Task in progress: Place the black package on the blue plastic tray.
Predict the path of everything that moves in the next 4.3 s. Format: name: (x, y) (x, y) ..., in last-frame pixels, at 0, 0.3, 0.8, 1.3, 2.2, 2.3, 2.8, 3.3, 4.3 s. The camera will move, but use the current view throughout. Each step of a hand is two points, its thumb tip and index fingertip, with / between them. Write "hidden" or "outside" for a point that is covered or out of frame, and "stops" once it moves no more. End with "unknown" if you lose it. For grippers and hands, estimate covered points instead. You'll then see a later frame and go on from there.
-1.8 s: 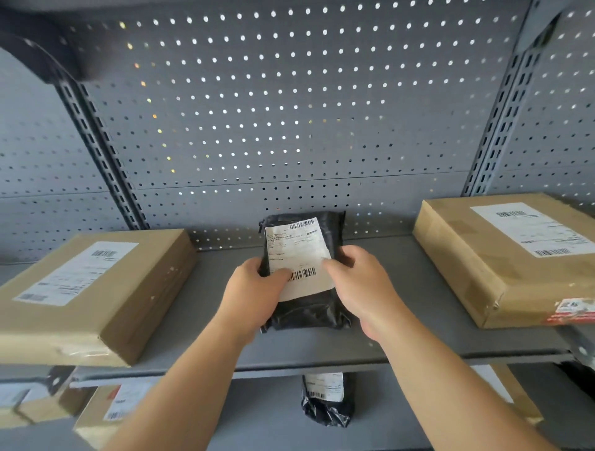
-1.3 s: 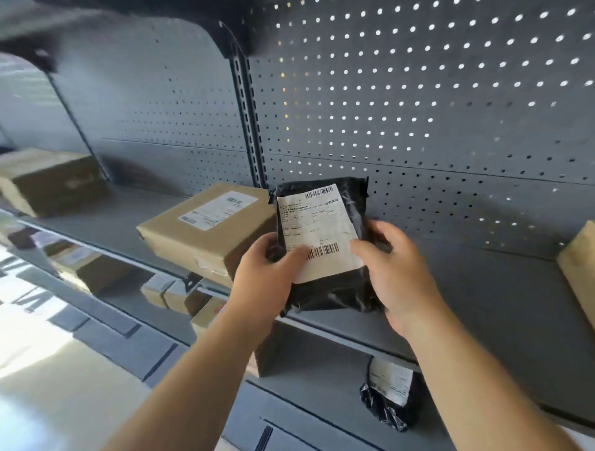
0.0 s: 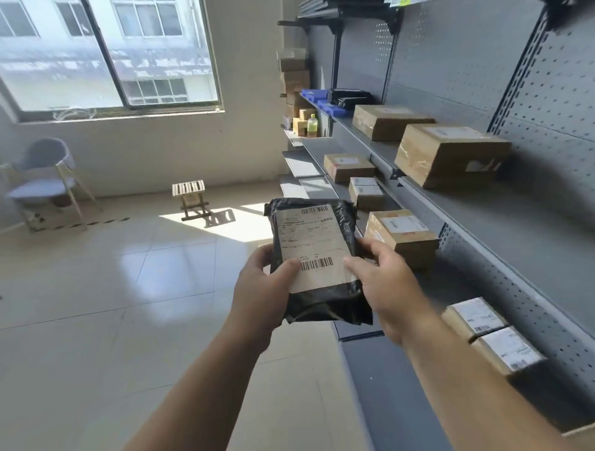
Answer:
black plastic mailer with white label: (316, 260) (294, 218) (264, 189) (242, 151) (258, 111) (261, 109) (285, 95) (326, 90) (363, 101)
left hand: (294, 260)/(292, 247) (280, 212)/(278, 203) (252, 179)/(248, 176) (228, 140)/(226, 138) (249, 100)/(247, 100) (252, 98)/(250, 98) (273, 88)/(275, 84) (311, 79)/(315, 76) (349, 86)/(360, 77)
right hand: (348, 255)/(345, 241) (319, 208)/(317, 197) (280, 178)/(277, 170) (252, 140)/(250, 133) (267, 101)/(267, 98) (269, 100)/(268, 97) (286, 83)/(287, 80) (319, 79)/(325, 77) (352, 86)/(350, 82)

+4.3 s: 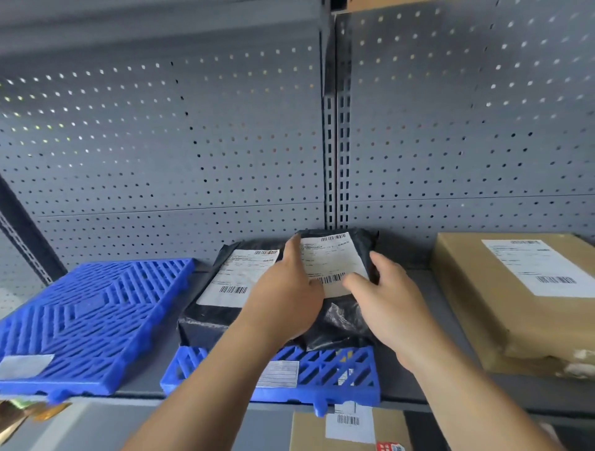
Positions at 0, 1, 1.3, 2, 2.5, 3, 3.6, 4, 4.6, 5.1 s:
left hand: (309, 280)/(301, 232) (299, 304)/(291, 274) (330, 308)/(317, 274) unknown
right hand: (350, 278)/(341, 273) (325, 312)/(349, 280) (372, 344)/(398, 300) unknown

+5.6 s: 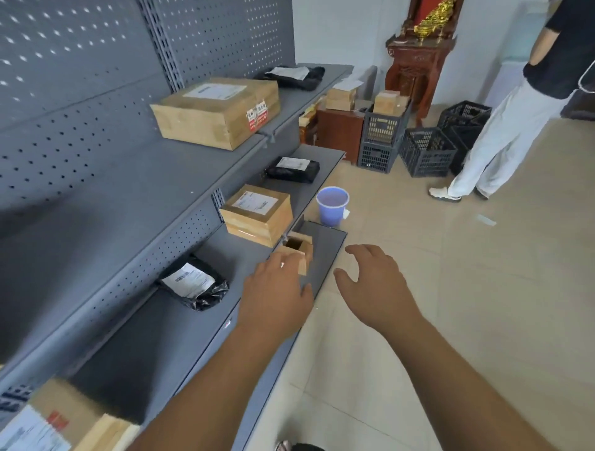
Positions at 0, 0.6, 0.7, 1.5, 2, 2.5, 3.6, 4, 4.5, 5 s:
rounded black plastic mailer with white label: (192, 282) (192, 282) (192, 282) (192, 282) (196, 282) (199, 288) (199, 300) (193, 341) outside outside
left hand: (306, 281)/(299, 256) (255, 247)/(249, 239) (247, 250)/(240, 245) (207, 294)/(199, 298) (187, 294)/(189, 301) (188, 299)/(188, 296) (188, 312)/(179, 315) (189, 357)/(178, 366) outside unknown
right hand: (339, 269)/(347, 253) (272, 229)/(276, 218) (262, 229)/(267, 220) (225, 269)/(229, 266) (209, 275)/(212, 272) (207, 276)/(207, 280) (201, 284)/(196, 282) (194, 317)/(184, 318) outside outside

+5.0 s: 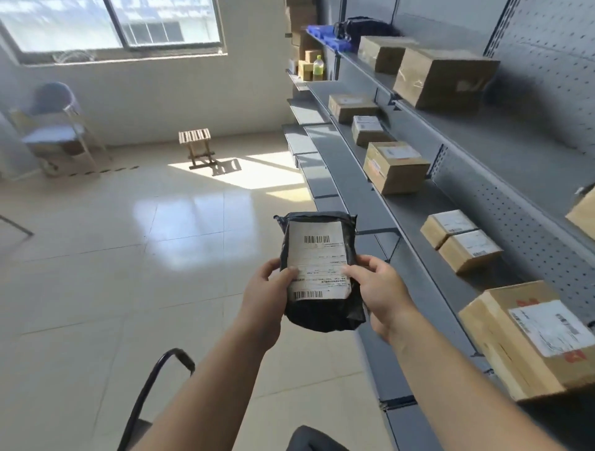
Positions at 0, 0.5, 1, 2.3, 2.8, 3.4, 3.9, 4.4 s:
rounded black plastic mailer with white label: (320, 270) (283, 186) (256, 127) (238, 41) (246, 30) (293, 18) (328, 8) (350, 8)
left hand: (295, 272)/(294, 261) (265, 188)/(262, 185) (240, 127)/(236, 125) (228, 39)/(226, 38) (236, 27)/(236, 27) (285, 14)/(287, 15) (323, 4)/outside outside/(347, 0)
right hand: (344, 269)/(342, 260) (303, 180)/(298, 177) (272, 122)/(269, 118) (250, 37)/(247, 32) (256, 26)/(253, 24) (295, 12)/(297, 11) (330, 4)/(328, 1) (347, 3)/outside

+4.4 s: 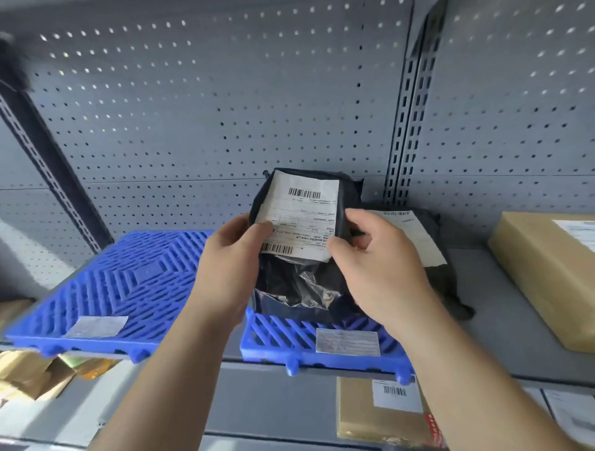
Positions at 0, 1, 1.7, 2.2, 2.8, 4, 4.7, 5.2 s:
rounded black plastic mailer with white label: (303, 236) (294, 248) (302, 242) (302, 242) hidden hidden hidden hidden
left hand: (268, 226)/(279, 220) (263, 238)/(253, 213) (321, 262)/(326, 231) outside unknown
right hand: (332, 238)/(330, 213) (302, 236)/(320, 209) (377, 278)/(395, 253) outside unknown

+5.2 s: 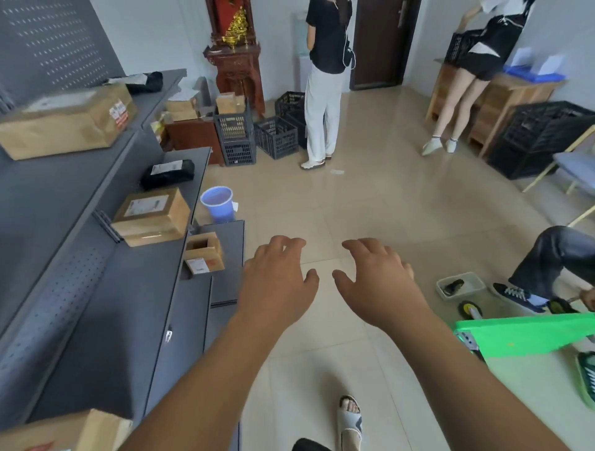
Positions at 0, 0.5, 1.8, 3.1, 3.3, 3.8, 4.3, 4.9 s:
small black package with white label: (167, 173) (167, 173) (167, 173) (167, 173) (167, 173) (169, 172) (176, 168) (183, 160)
left hand: (311, 266)/(302, 238) (299, 179)/(289, 165) (251, 107)/(245, 105) (184, 138)/(177, 142) (185, 146)/(177, 152) (182, 164)/(180, 169) (182, 162)/(181, 167) (189, 149)/(189, 152)
right hand: (336, 269)/(345, 241) (312, 169)/(315, 156) (260, 97)/(260, 94) (184, 130)/(181, 133) (184, 139)/(182, 141) (183, 157)/(182, 159) (185, 151)/(190, 151) (185, 140)/(183, 143)

